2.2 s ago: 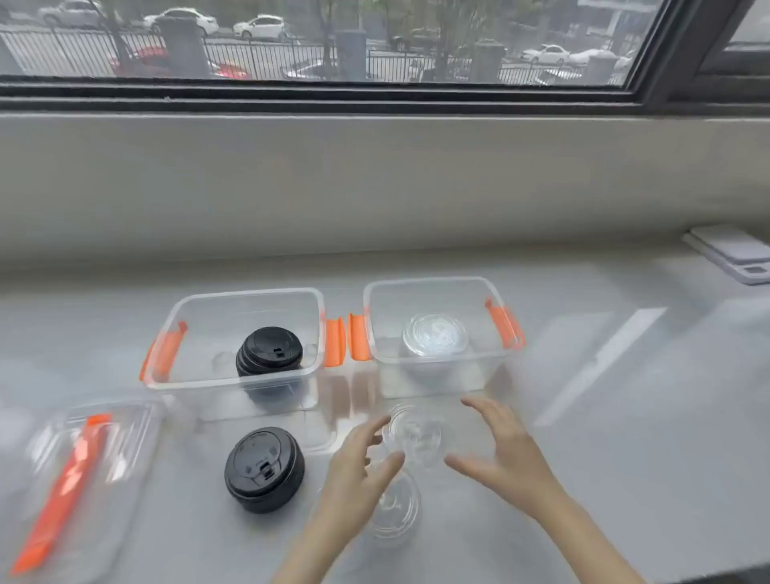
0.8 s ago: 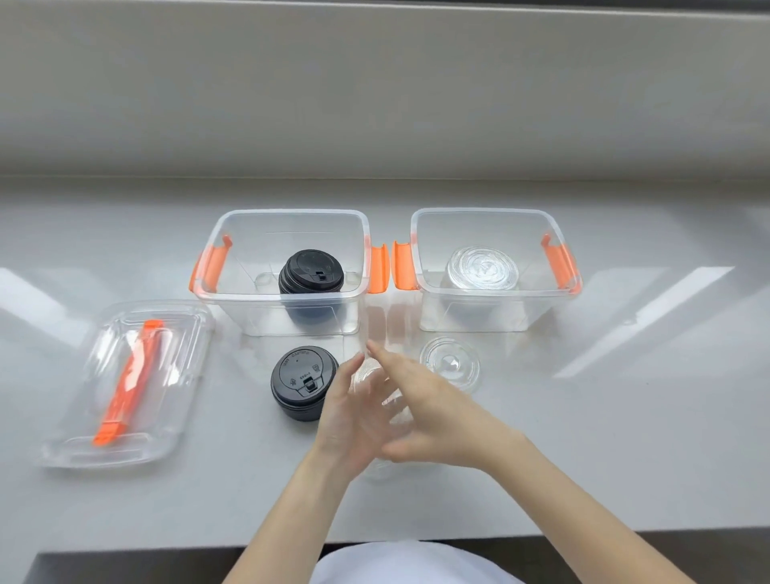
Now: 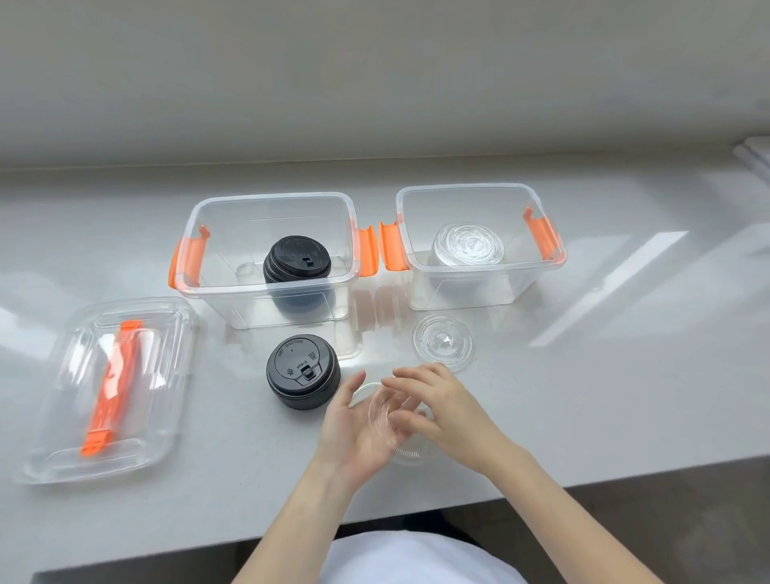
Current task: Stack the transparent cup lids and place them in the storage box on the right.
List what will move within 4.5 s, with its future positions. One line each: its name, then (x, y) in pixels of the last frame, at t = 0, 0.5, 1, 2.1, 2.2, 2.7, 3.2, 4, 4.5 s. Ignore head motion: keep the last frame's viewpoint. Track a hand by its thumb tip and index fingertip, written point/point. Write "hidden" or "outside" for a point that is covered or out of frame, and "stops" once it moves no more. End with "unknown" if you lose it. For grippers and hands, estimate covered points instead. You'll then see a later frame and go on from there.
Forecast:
transparent cup lid: (395, 418) (394, 410) (339, 415) (370, 406) (366, 408) hidden hidden hidden hidden
transparent cup lid: hidden hidden (417, 396) (369, 401) (365, 404) hidden hidden hidden hidden
transparent cup lid: (443, 341) (443, 341) (443, 341) (440, 338) (439, 338) (358, 386) (302, 405) hidden hidden
transparent cup lid: (409, 443) (409, 443) (409, 443) (409, 443) (409, 443) (409, 443) (409, 443) (324, 408) (427, 338)
left hand: (375, 373)/(412, 379) (352, 371)/(399, 363) (297, 382)/(347, 366) (345, 386)/(376, 363) (339, 392)/(371, 367) (319, 370)/(366, 355) (267, 390)/(318, 368) (302, 372)/(352, 359) (414, 335)/(432, 309)
right hand: (388, 412)/(379, 378) (416, 369)/(411, 345) (404, 433)/(419, 368) (428, 372)/(446, 318) (426, 368)/(446, 318) (366, 432)/(356, 362) (370, 434)/(366, 355) (337, 440)/(345, 353) (453, 325)/(455, 299)

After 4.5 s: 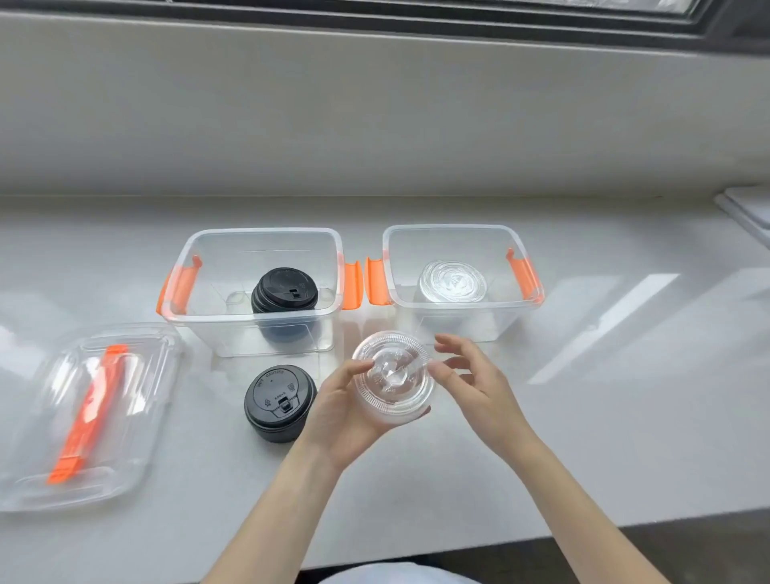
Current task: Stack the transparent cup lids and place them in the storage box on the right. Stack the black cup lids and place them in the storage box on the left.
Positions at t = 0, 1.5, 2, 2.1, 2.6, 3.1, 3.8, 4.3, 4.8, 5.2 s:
transparent cup lid: (393, 374) (447, 271) stops
stack of black cup lids: (280, 402) (280, 402) (280, 402) (280, 402) (277, 403) (240, 345) (282, 264) (282, 277) (275, 279) (277, 281)
left hand: (385, 371)/(408, 345) (383, 228)/(403, 225) (251, 368)/(250, 355) (254, 387)/(251, 378) (257, 400)/(258, 392) (213, 334)/(217, 330) (267, 248)/(268, 258) (267, 261)/(268, 276) (265, 270)/(265, 279) (268, 274)/(271, 286)
right hand: (427, 362)/(430, 336) (415, 231)/(404, 225) (304, 359)/(307, 357) (301, 367)/(308, 371) (295, 385)/(300, 386) (269, 319)/(274, 332) (291, 237)/(316, 248) (290, 257)/(293, 271) (286, 268)/(293, 277) (284, 271)/(282, 277)

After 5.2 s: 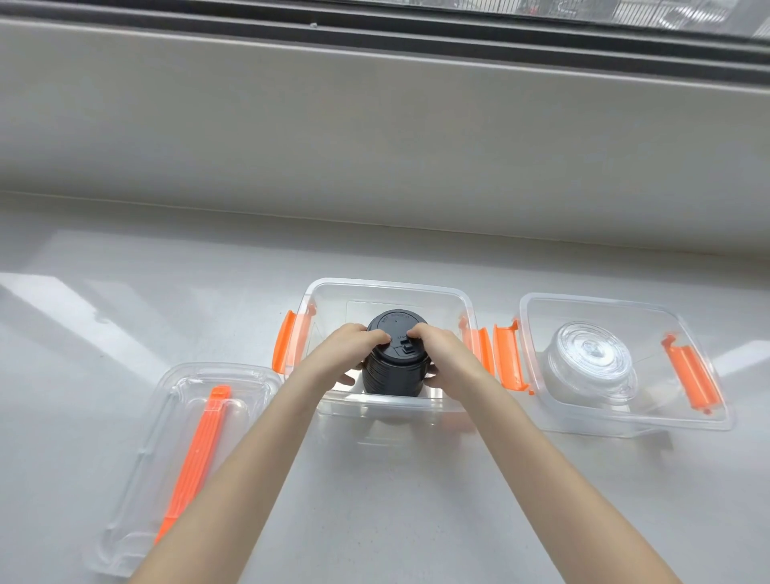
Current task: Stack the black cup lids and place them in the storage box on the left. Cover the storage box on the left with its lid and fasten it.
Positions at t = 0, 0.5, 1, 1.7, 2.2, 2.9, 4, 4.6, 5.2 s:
clear box lid with orange handle: (194, 462) (194, 462) (194, 462) (194, 462) (194, 462) (194, 462) (194, 462) (200, 460) (180, 431)
left hand: (388, 335)/(385, 344) (387, 333)/(379, 341) (389, 325)/(380, 330) (582, 335)/(573, 320) (573, 339)/(583, 340) (598, 347)/(568, 347) (502, 331)/(528, 319) (170, 436)/(160, 408) (105, 423)/(85, 405)
right hand: (406, 334)/(404, 342) (406, 328)/(401, 339) (412, 316)/(426, 306) (643, 324)/(621, 318) (617, 344)/(614, 350) (607, 353)/(600, 354) (517, 313)/(499, 308) (255, 446)/(261, 424) (221, 428)/(225, 388)

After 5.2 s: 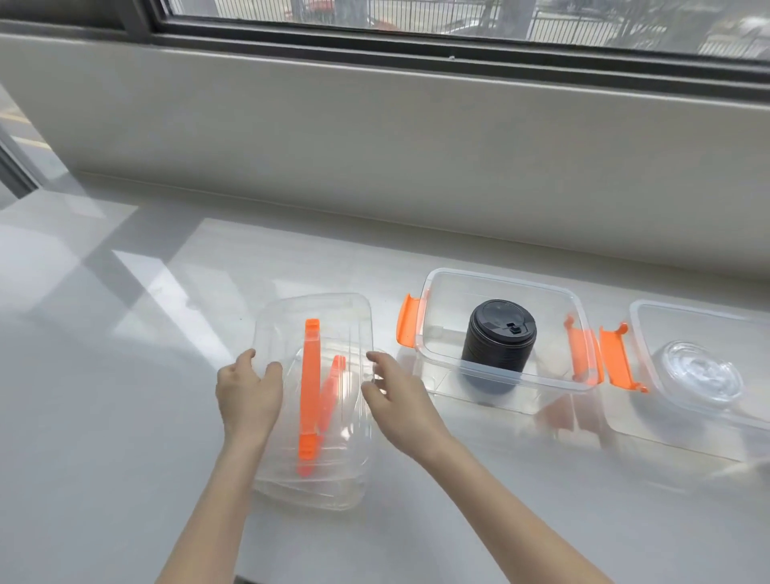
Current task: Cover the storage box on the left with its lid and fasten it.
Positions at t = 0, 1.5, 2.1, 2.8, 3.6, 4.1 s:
clear box lid with orange handle: (312, 385) (504, 323) (495, 328) (495, 325) stops
left hand: (268, 364)/(248, 350) (436, 285)/(438, 293) (437, 301)/(395, 301) (423, 291)/(423, 285) (421, 292)/(422, 284) (389, 298)/(401, 291)
right hand: (367, 378)/(365, 348) (517, 373)/(501, 353) (563, 330)/(565, 306) (571, 333)/(567, 336) (574, 331)/(578, 309) (553, 317)/(544, 300)

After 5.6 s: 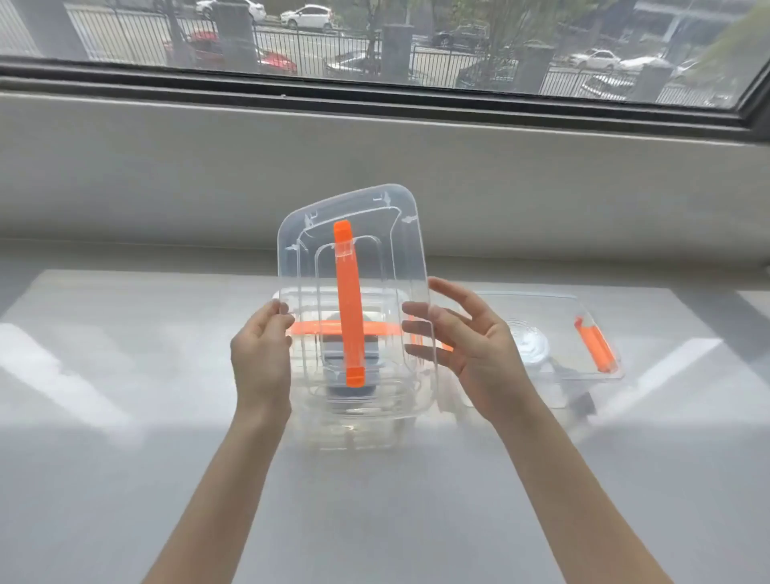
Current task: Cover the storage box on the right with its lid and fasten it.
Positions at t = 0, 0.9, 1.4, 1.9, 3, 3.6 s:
clear box lid with orange handle: (351, 303) (560, 325) (549, 327) (538, 330) stops
left hand: (290, 318)/(302, 302) (485, 315)/(491, 313) (482, 317)/(478, 323) (483, 331)/(460, 323) (467, 320)/(461, 318) (478, 302)/(451, 273)
right hand: (431, 310)/(425, 280) (588, 377)/(566, 363) (574, 377)/(560, 365) (596, 341)/(614, 346) (603, 338)/(595, 315) (606, 288)/(611, 271)

